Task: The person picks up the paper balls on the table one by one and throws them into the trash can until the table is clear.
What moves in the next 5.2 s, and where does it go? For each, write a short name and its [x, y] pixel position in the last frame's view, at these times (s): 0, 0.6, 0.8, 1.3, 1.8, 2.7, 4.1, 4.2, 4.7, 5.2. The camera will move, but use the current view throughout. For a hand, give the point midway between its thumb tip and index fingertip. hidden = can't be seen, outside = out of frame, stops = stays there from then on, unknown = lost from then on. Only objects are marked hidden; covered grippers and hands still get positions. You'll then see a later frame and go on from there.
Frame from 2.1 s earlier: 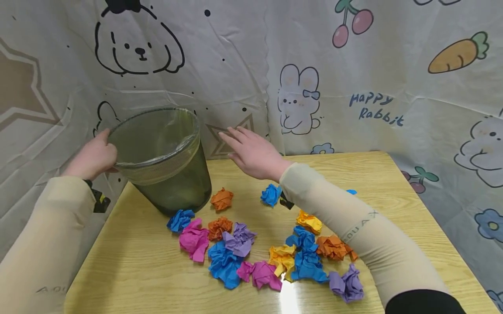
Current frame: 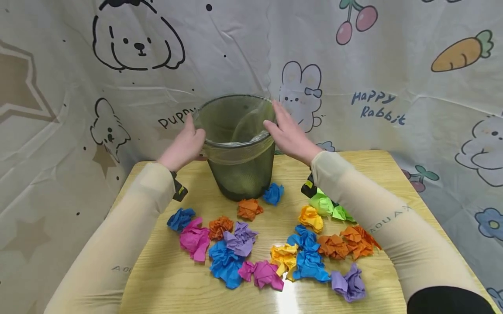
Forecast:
dark mesh trash can with plastic liner: [237, 147] [264, 144] [272, 143] [275, 142] [275, 142] [269, 145] stops
small blue paper ball: [346, 193] [346, 193] [346, 193] [346, 193] [346, 193] [346, 193] [346, 193] [346, 193] [328, 192] [331, 175]
left hand: [191, 122] [221, 118] [228, 118] [232, 117] [233, 116] [232, 111] [231, 110] unknown
right hand: [264, 110] [295, 111] [303, 111] [307, 109] [306, 109] [298, 110] [322, 192] [322, 193] [321, 197] [324, 185]

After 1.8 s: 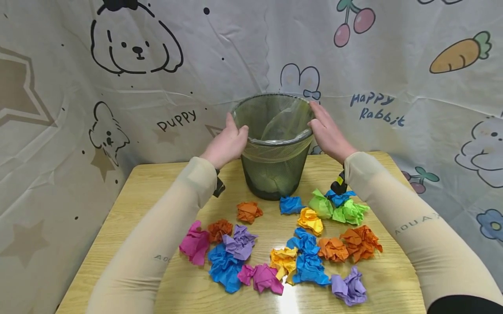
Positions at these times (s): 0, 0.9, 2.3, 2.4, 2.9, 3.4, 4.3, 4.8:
small blue paper ball: [340, 198] [340, 198] [340, 198] [340, 198] [328, 199] [332, 184] [341, 117] [305, 102]
right hand: [304, 111] [296, 112] [322, 194] [322, 196] [321, 199] [323, 187] [327, 119] [294, 102]

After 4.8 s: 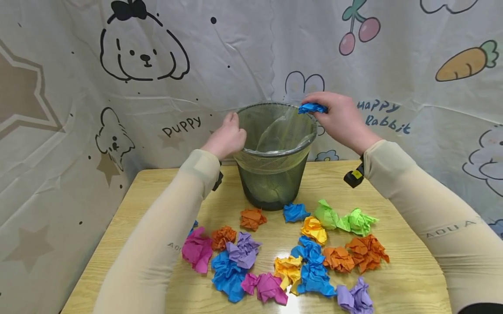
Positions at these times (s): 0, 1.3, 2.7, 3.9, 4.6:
small blue paper ball: [312, 109] [278, 132] [280, 179] stops
right hand: [300, 109] [271, 129] [326, 133] [335, 210] [338, 216]

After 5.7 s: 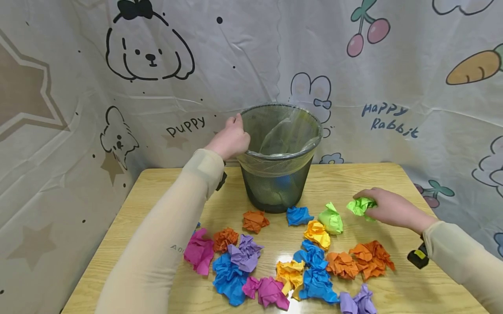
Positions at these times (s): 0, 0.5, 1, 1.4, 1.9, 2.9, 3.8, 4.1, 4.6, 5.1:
crinkled green paper ball: [362, 207] [360, 180] [368, 148] [360, 126] [333, 111] [299, 112] [283, 129] [274, 192] stops
right hand: [350, 204] [351, 178] [357, 148] [348, 125] [324, 112] [296, 112] [280, 128] [281, 123] [311, 111] [349, 125]

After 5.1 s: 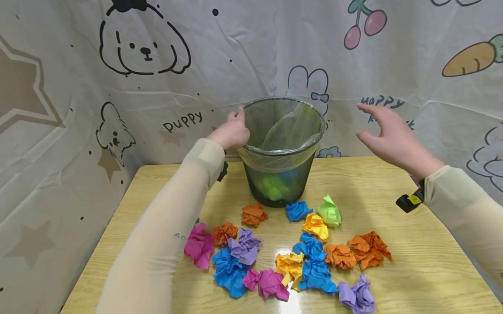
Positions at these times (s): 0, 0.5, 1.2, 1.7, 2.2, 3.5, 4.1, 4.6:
light green paper ball: [329, 212] [329, 212] [329, 212] [329, 212] [332, 219] [345, 177] [366, 134] [355, 112]
right hand: [347, 119] [332, 161] [319, 197] [319, 211] [320, 218] [330, 176] [348, 133] [336, 111]

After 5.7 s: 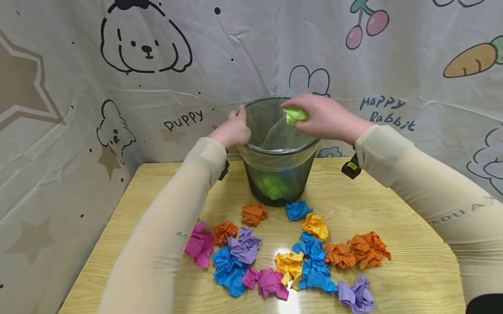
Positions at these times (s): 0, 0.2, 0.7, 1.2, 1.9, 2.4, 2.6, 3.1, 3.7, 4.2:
light green paper ball: [295, 115] [291, 116] [287, 125] [288, 129] [288, 181] stops
right hand: [284, 116] [279, 117] [277, 127] [275, 126] [279, 117] [293, 127] [308, 132] [335, 198] [352, 239] [353, 242]

